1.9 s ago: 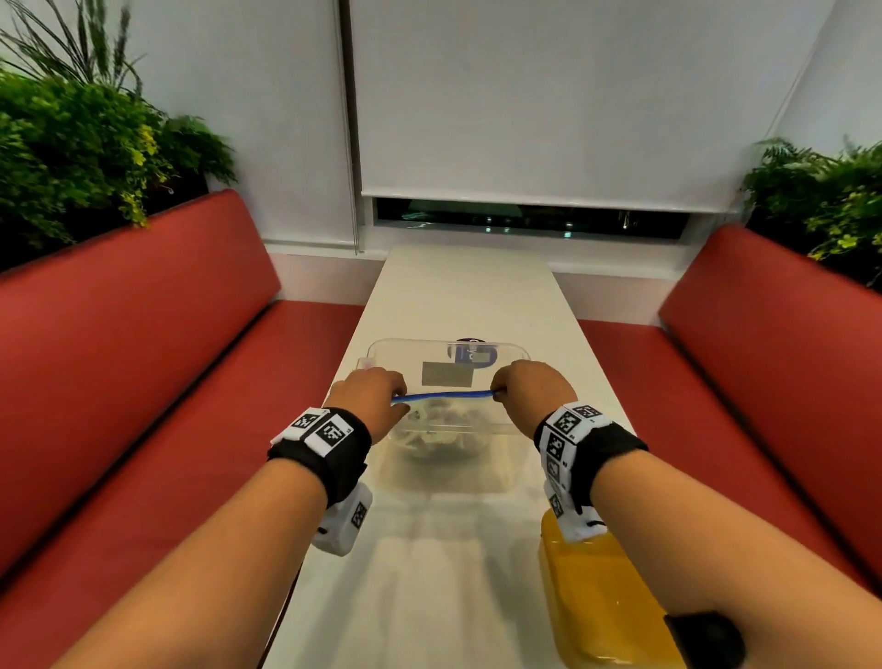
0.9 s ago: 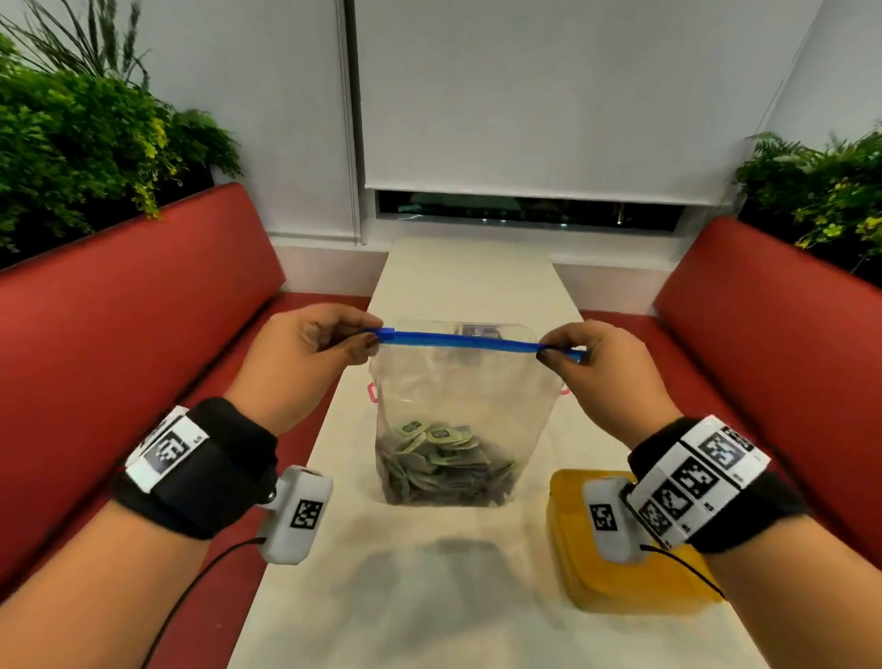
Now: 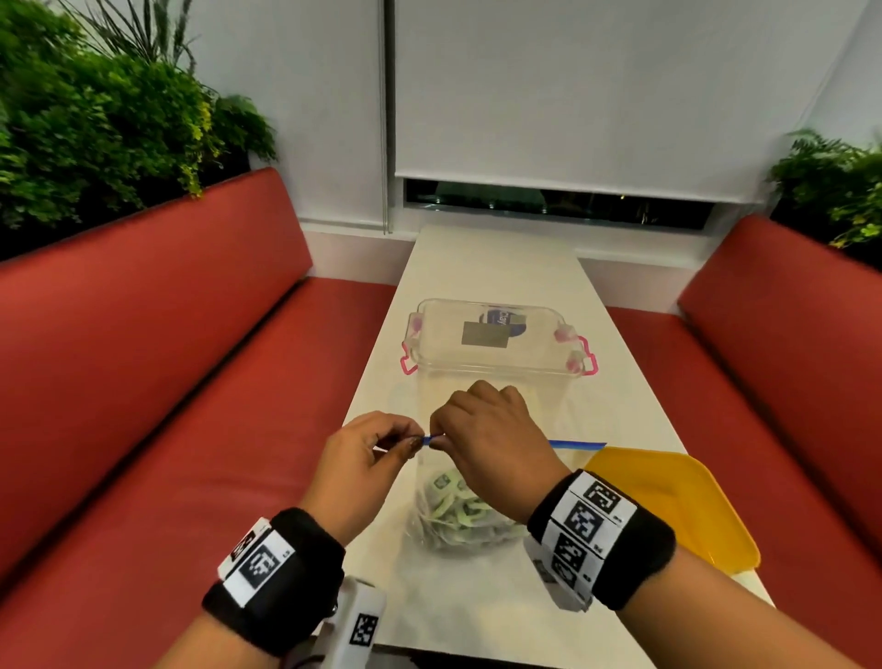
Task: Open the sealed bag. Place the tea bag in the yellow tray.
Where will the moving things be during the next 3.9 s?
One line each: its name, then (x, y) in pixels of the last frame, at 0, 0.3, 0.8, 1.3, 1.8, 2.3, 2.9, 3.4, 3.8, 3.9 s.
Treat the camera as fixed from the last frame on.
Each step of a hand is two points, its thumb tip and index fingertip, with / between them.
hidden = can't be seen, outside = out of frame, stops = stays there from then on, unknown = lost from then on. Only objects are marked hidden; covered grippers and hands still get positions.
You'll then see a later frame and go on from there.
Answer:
clear zip bag with blue seal: (464, 499) (474, 487) (498, 498) (510, 526) (498, 519) (480, 501) (473, 513) (472, 506) (479, 510) (479, 512)
left hand: (412, 442)/(423, 445) (392, 428)/(406, 429) (412, 449)/(419, 450) (543, 561)/(519, 536) (508, 487)/(504, 493) (429, 454)/(432, 438) (449, 480)/(472, 481) (473, 551)/(467, 461) (476, 553)/(472, 466) (477, 554)/(472, 467)
right hand: (430, 446)/(442, 444) (516, 438)/(521, 435) (590, 432)/(611, 438) (522, 454)/(516, 459) (509, 464)/(509, 483) (530, 497)/(546, 509) (502, 513)/(492, 501) (488, 522)/(475, 497) (486, 531)/(480, 508) (489, 538)/(479, 515)

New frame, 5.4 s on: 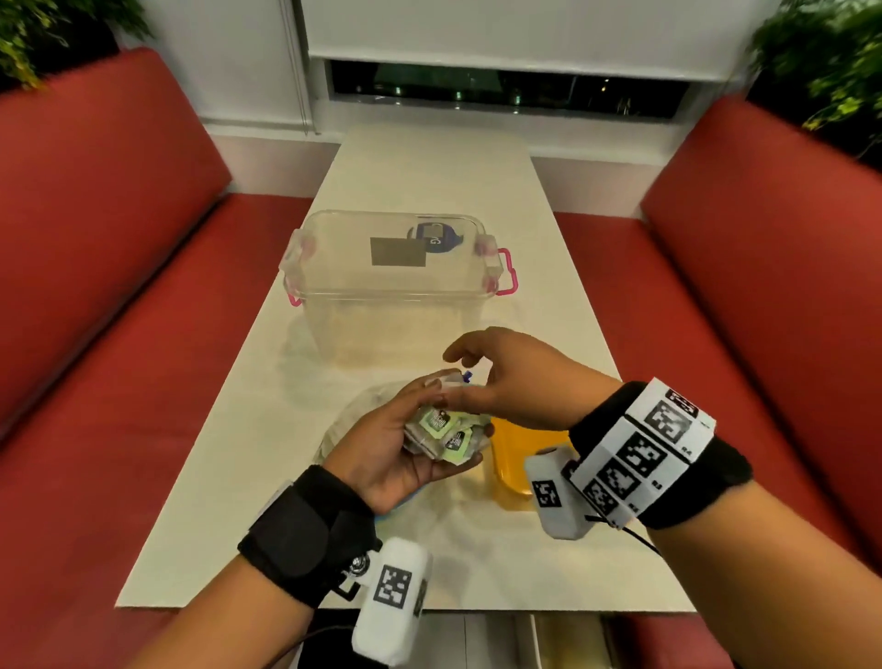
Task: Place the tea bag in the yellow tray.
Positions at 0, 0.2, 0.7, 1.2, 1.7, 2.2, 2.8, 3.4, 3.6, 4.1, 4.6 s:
bunch of green-tagged tea bags: (446, 430) (444, 419) (455, 429) (448, 439) (444, 427) (451, 422) (458, 429) (432, 430) (428, 429) (425, 431) (434, 433)
green-tagged tea bag: hidden (467, 395) (478, 371) (477, 399) (457, 374) (459, 367) (479, 390) (514, 386) (512, 402) (502, 404) (505, 404)
left hand: (443, 386)/(471, 379) (438, 386)/(459, 370) (455, 416)/(462, 391) (451, 411)/(466, 408) (453, 404)/(459, 403) (459, 400)/(463, 393) (476, 404)/(480, 402) (464, 418)/(458, 410) (457, 418)/(453, 410) (455, 420)/(451, 411) (437, 416)/(445, 413)
right hand: (433, 392)/(442, 356) (462, 384)/(483, 377) (499, 344)/(486, 350) (473, 361)/(456, 361) (470, 378)/(473, 356) (476, 387)/(475, 377) (485, 383)/(481, 380) (519, 364)/(514, 363) (512, 382)/(510, 382) (502, 386)/(498, 383) (495, 363)/(502, 356)

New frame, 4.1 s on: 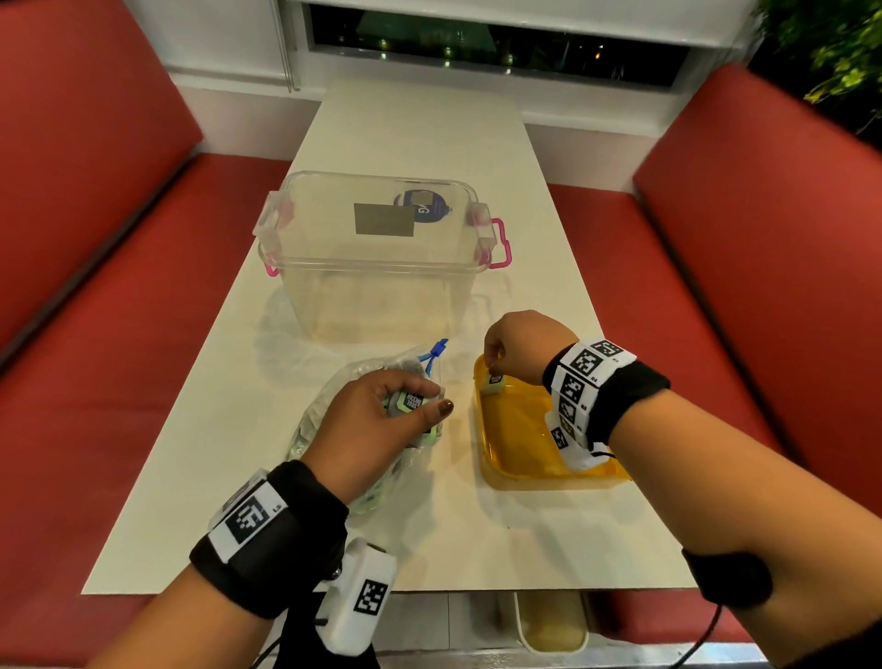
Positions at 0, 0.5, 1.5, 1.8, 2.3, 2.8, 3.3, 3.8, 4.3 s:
bunch of green-tagged tea bags: (413, 411) (423, 413) (430, 418) (425, 423) (445, 420) (457, 385) (448, 392) (456, 389) hidden
green-tagged tea bag: (493, 382) (496, 382) (501, 418) (502, 434) hidden hidden hidden hidden hidden
green-tagged tea bag: hidden hidden hidden hidden (473, 368) (487, 382) (498, 383) (507, 368) (496, 389)
left hand: (445, 400)/(441, 391) (425, 396)/(435, 392) (432, 402)/(425, 389) (428, 407)/(440, 402) (449, 373)/(471, 397) (475, 373)/(493, 375) (483, 399)/(484, 401) (491, 389)/(484, 398) (492, 421)/(473, 439)
right hand: (493, 364)/(489, 361) (486, 340)/(494, 332) (497, 400)/(495, 377) (508, 420)/(497, 396) (483, 369)/(508, 365) (490, 361)/(484, 353) (515, 360)/(504, 355) (526, 347)/(516, 345) (502, 369)/(500, 367)

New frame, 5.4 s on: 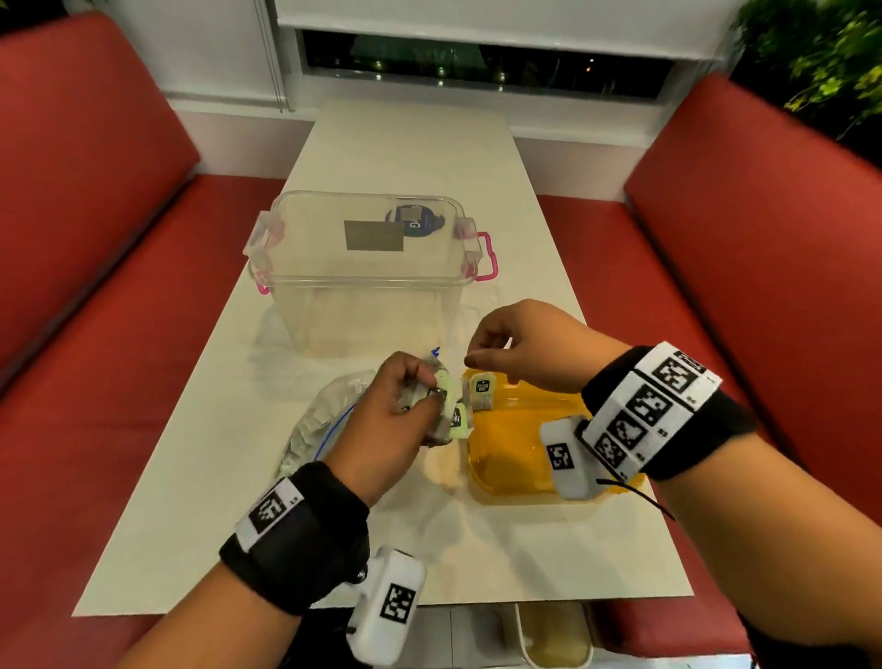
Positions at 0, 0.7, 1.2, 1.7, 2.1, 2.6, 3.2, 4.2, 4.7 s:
bunch of green-tagged tea bags: (441, 408) (451, 406) (451, 420) (435, 422) (445, 432) (450, 420) (460, 401) (460, 414) (428, 406)
green-tagged tea bag: hidden (449, 377) (476, 371) (496, 393) (480, 402) stops
green-tagged tea bag: hidden hidden hidden hidden hidden (452, 404) (466, 344) (480, 382) (494, 400)
left hand: (434, 397)/(434, 388) (432, 366)/(445, 347) (461, 381)/(464, 372) (463, 411)/(440, 402) (479, 434)/(452, 412) (443, 401)/(451, 384) (462, 386)/(435, 333) (469, 404)/(467, 399) (429, 394)/(439, 387)
right hand: (465, 355)/(472, 359) (454, 377)/(461, 362) (488, 352)/(485, 346) (500, 370)/(497, 367) (482, 382)/(481, 378) (470, 364)/(480, 363) (488, 347)/(486, 343) (482, 357)/(479, 354) (496, 381)/(493, 376)

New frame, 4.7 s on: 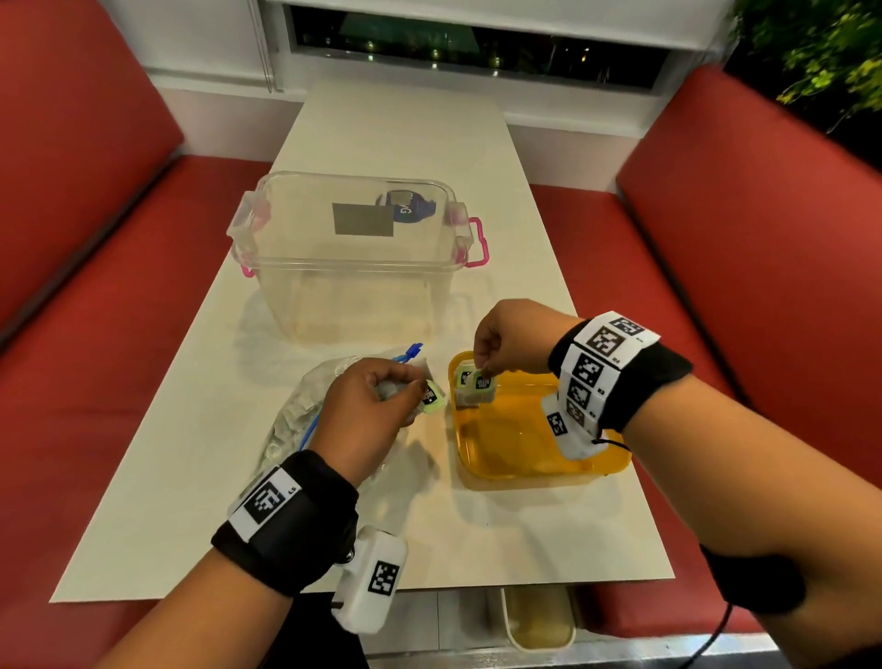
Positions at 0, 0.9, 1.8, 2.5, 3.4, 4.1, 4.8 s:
bunch of green-tagged tea bags: (416, 392) (406, 384) (435, 409) hidden (428, 419) (428, 400) (423, 389)
green-tagged tea bag: (482, 386) (463, 390) (463, 390) (463, 390) hidden hidden hidden
green-tagged tea bag: hidden (428, 382) (471, 389) (477, 388) (471, 411) stops
green-tagged tea bag: hidden hidden hidden hidden hidden (449, 390) (472, 376)
left hand: (417, 379)/(428, 373) (400, 384)/(421, 360) (466, 406)/(457, 408) (461, 413)/(440, 408) (415, 395)/(437, 382) (438, 381)/(441, 328) (420, 374)/(441, 345)
right hand: (485, 367)/(482, 363) (443, 346)/(459, 356) (461, 363)/(450, 349) (481, 368)/(483, 364) (464, 359)/(481, 354) (455, 385)/(443, 364) (485, 369)/(476, 350)

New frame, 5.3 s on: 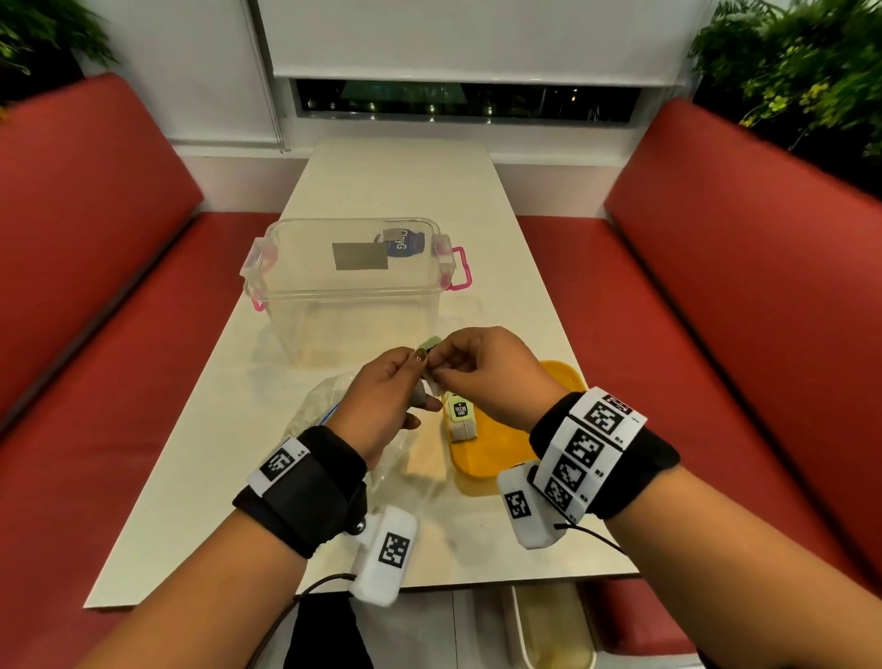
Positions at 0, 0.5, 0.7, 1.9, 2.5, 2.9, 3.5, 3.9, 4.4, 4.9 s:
green-tagged tea bag: (430, 349) (451, 362) (454, 366) (428, 355) (438, 371) (451, 382) (468, 427) (463, 429) stops
green-tagged tea bag: hidden hidden hidden hidden hidden hidden hidden hidden (409, 409) (435, 389)
left hand: (419, 351)/(433, 374) (451, 385)/(446, 387) (455, 388)/(454, 380) (418, 353)/(422, 354) (429, 362)/(432, 368) (450, 397)/(440, 397) (452, 422)/(439, 427) (446, 410)/(437, 425) (368, 329)/(421, 358) (416, 363)/(419, 380)
right hand: (438, 371)/(428, 369) (455, 345)/(449, 342) (455, 344)/(451, 344) (442, 359)/(442, 351) (439, 355)/(442, 342) (458, 360)/(456, 360) (470, 407)/(471, 404) (456, 401)/(465, 399) (420, 402)/(422, 389) (451, 396)/(456, 386)

